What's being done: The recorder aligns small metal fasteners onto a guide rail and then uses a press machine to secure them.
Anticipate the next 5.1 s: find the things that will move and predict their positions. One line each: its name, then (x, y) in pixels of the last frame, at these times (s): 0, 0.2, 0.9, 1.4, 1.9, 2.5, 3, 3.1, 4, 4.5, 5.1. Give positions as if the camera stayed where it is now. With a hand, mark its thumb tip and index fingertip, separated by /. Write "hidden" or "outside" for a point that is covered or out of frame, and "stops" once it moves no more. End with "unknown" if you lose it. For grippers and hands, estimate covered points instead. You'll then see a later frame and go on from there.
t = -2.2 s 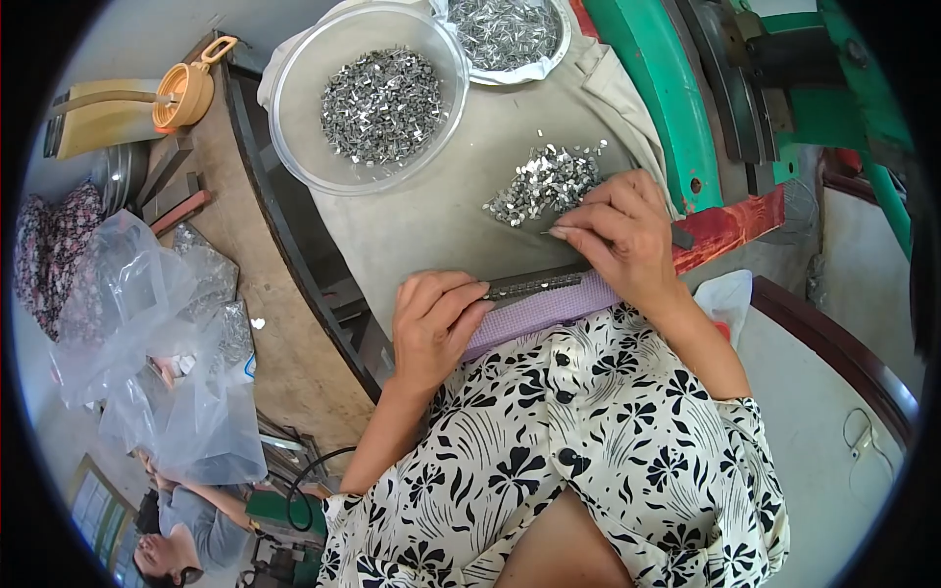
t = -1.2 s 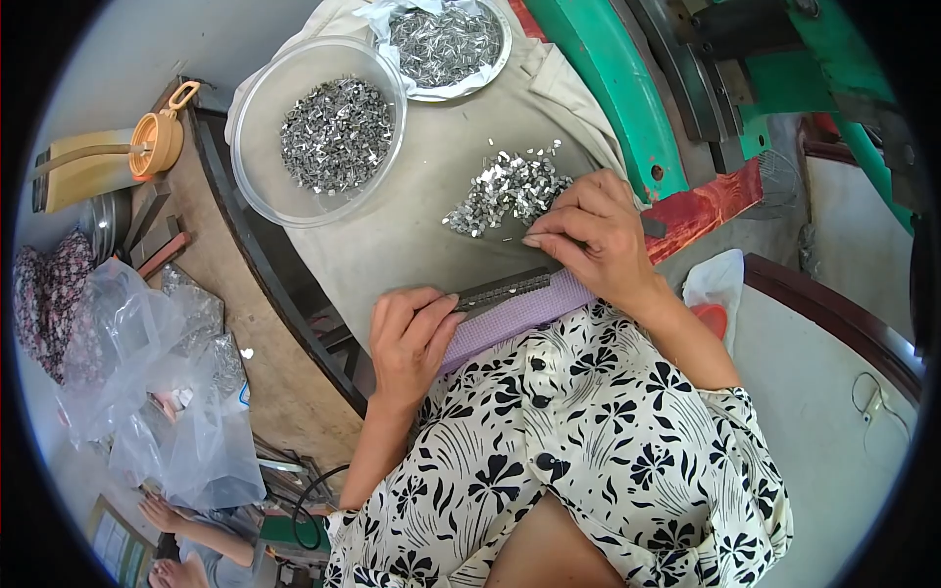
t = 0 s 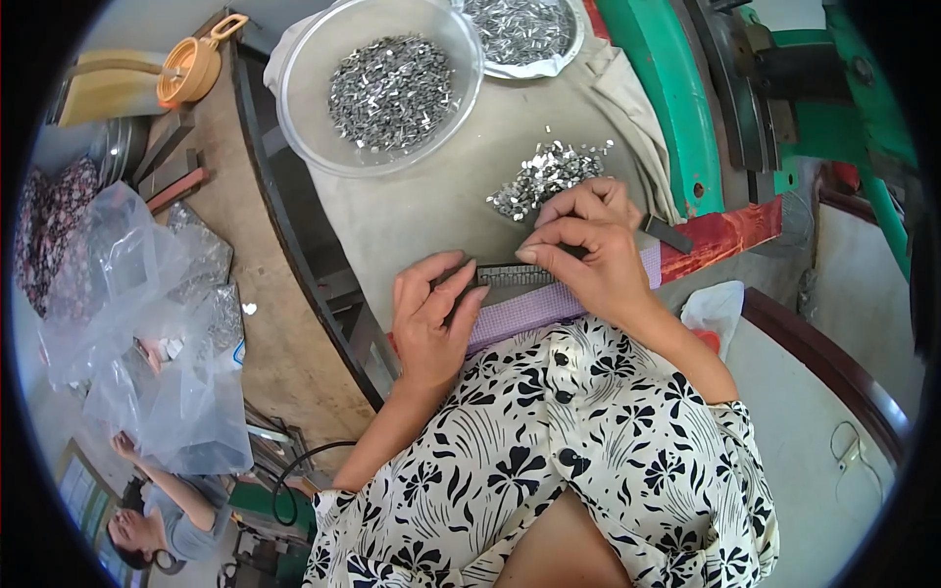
right hand: (526, 258)/(532, 246) (496, 270)/(503, 259) (493, 273)/(498, 260) (496, 275)/(501, 258) (499, 273)/(503, 256) (514, 273)/(522, 256) (524, 274)/(530, 257) (525, 274)/(530, 257) (549, 272)/(554, 256) stops

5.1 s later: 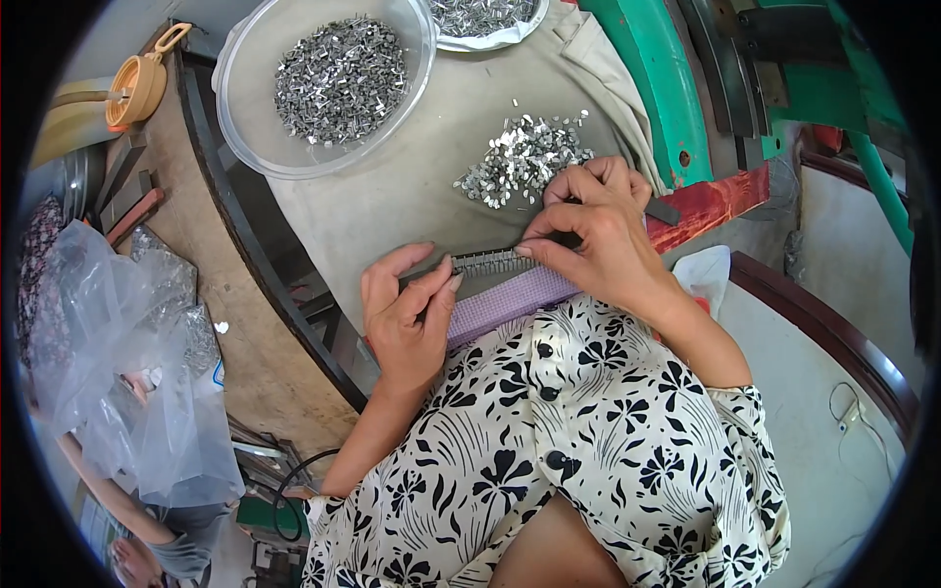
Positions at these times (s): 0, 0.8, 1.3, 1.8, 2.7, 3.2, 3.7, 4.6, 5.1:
slotted metal guide rail: (498, 263) (499, 257) (499, 254) (526, 252) (508, 259) (516, 258) (516, 258) (496, 278) (489, 261)
flat steel cover bar: (660, 212) (660, 212) (660, 212) (660, 212) (660, 212) (660, 212) (657, 212) (505, 266) (503, 271)
right hand: (527, 256)/(536, 236) (550, 254)/(553, 238) (560, 222)/(556, 203) (579, 202)/(582, 197) (564, 249)/(565, 238) (617, 251)/(617, 233) (654, 227)/(663, 205) (534, 278)/(523, 252) (536, 280)/(520, 254)

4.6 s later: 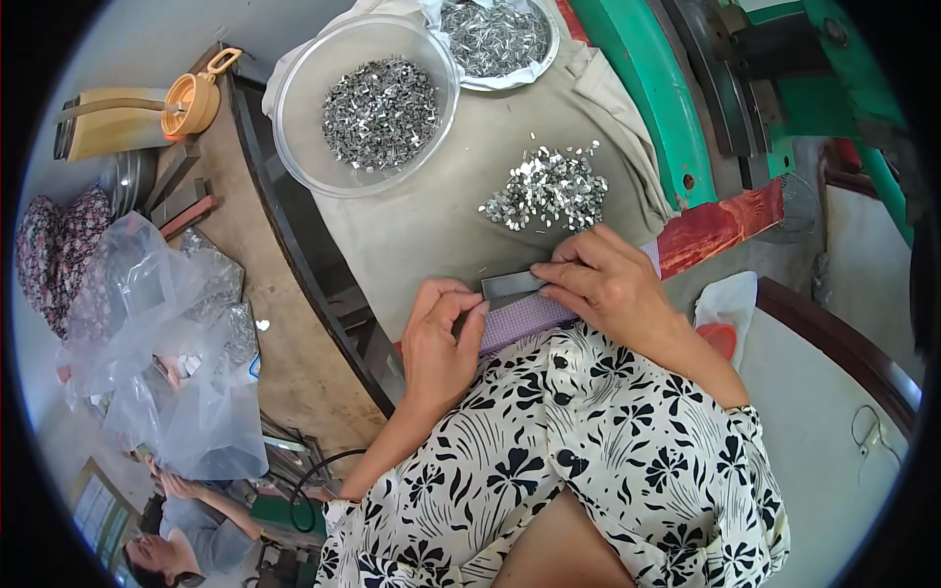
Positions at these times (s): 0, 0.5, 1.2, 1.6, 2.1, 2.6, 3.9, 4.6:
slotted metal guide rail: (518, 295) (512, 280) (512, 280) (519, 278) (531, 280) (535, 280) (529, 291) (521, 281)
flat steel cover bar: (522, 282) (520, 285) (520, 284) (528, 281) (578, 232) (571, 240) (549, 260) (531, 282)
right hand: (551, 296)/(541, 271) (552, 298)/(538, 272) (563, 300)/(544, 274) (578, 295)/(563, 272) (615, 252)/(614, 221) (606, 260)/(603, 230) (589, 276)/(582, 249) (568, 295)/(558, 272)

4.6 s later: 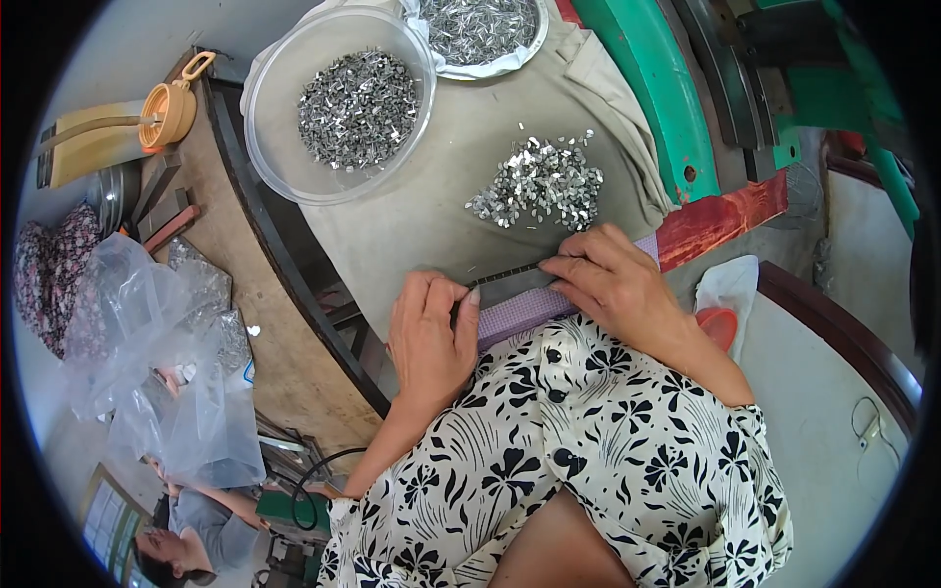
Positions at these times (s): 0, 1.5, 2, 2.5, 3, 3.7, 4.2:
slotted metal guide rail: (515, 275) (691, 206) (760, 174) (759, 204) (746, 150) (731, 116) (728, 118)
flat steel cover bar: (522, 284) (697, 201) (765, 174) (763, 204) (750, 152) (736, 116) (733, 118)
left hand: (472, 298)/(459, 299) (635, 198)/(657, 171) (739, 123)/(756, 117) (752, 146)/(750, 139) (712, 160)/(749, 139) (699, 151)/(739, 125) (697, 148)/(738, 127)
right hand: (563, 291)/(552, 268) (716, 237)/(738, 221) (762, 220)/(776, 214) (752, 242)/(767, 240) (738, 180)/(754, 172) (751, 96)/(742, 84) (747, 88)/(732, 79)

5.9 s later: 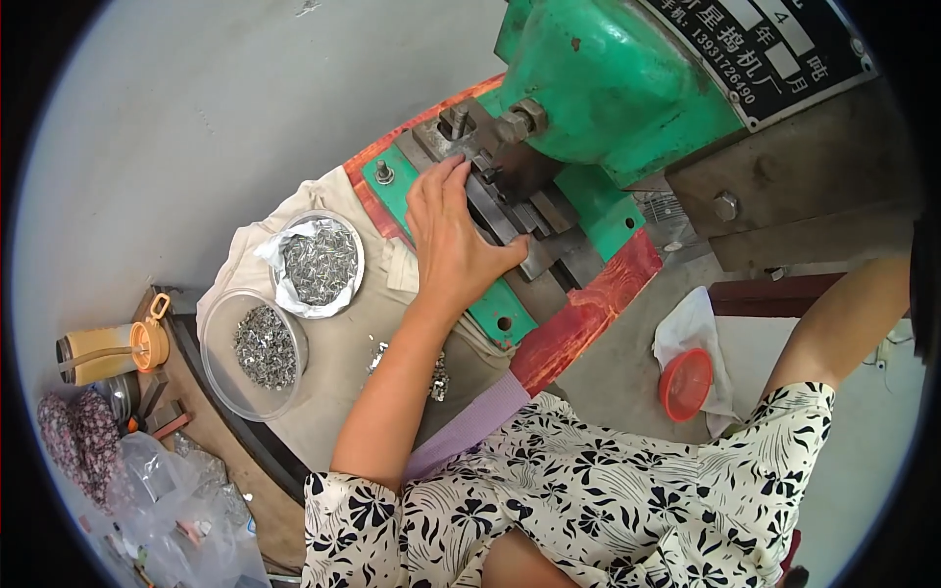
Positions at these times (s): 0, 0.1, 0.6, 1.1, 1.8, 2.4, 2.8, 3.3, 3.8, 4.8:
slotted metal guide rail: (496, 218) (495, 218) (499, 221) (494, 220) (510, 237) (512, 251) (523, 249) (529, 248) stops
flat steel cover bar: (501, 215) (500, 215) (505, 218) (500, 217) (516, 234) (519, 247) (529, 244) (535, 243) stops
left hand: (511, 240)/(465, 163) (511, 238)/(465, 162) (513, 239)/(467, 161) (513, 238)/(467, 160) (528, 265)/(473, 189) (518, 287)/(477, 203) (531, 283)/(484, 203) (536, 285)/(492, 200) unknown

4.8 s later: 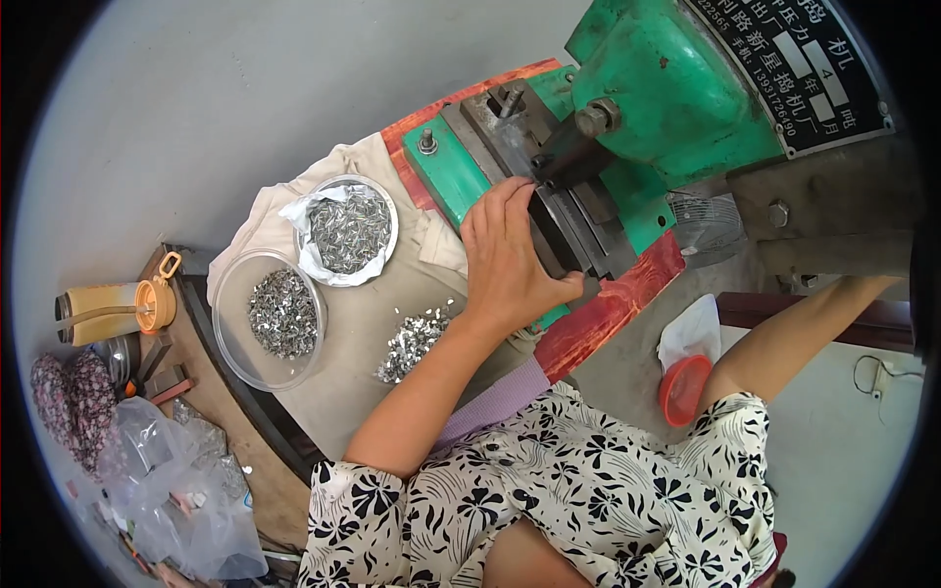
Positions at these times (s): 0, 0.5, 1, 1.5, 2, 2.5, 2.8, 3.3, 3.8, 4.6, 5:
slotted metal guide rail: (553, 232) (553, 233) (579, 226) (586, 223) (555, 354) (265, 317) (232, 307) (446, 415) stops
flat steel cover bar: (560, 229) (548, 232) (575, 225) (581, 224) (533, 363) (241, 327) (369, 359) (529, 335) (489, 356) stops
left hand: (560, 271)/(523, 185) (567, 279)/(523, 182) (567, 277)/(526, 182) (543, 291)/(517, 239) (503, 354)/(514, 345) (259, 343)/(246, 312) (242, 349)/(238, 324) (425, 421)/(419, 419) (397, 396)/(391, 390) (396, 398)/(387, 389) (404, 402)/(397, 388)
right hand: (898, 238)/(896, 220) (777, 220)/(783, 210) (621, 217)/(617, 199) (607, 270)/(615, 262) (588, 372)/(596, 349) (296, 312)/(272, 258) (421, 325)/(416, 315) (562, 327)/(569, 309) (454, 384)/(450, 376) (374, 280)/(370, 271) (444, 384)/(420, 374)

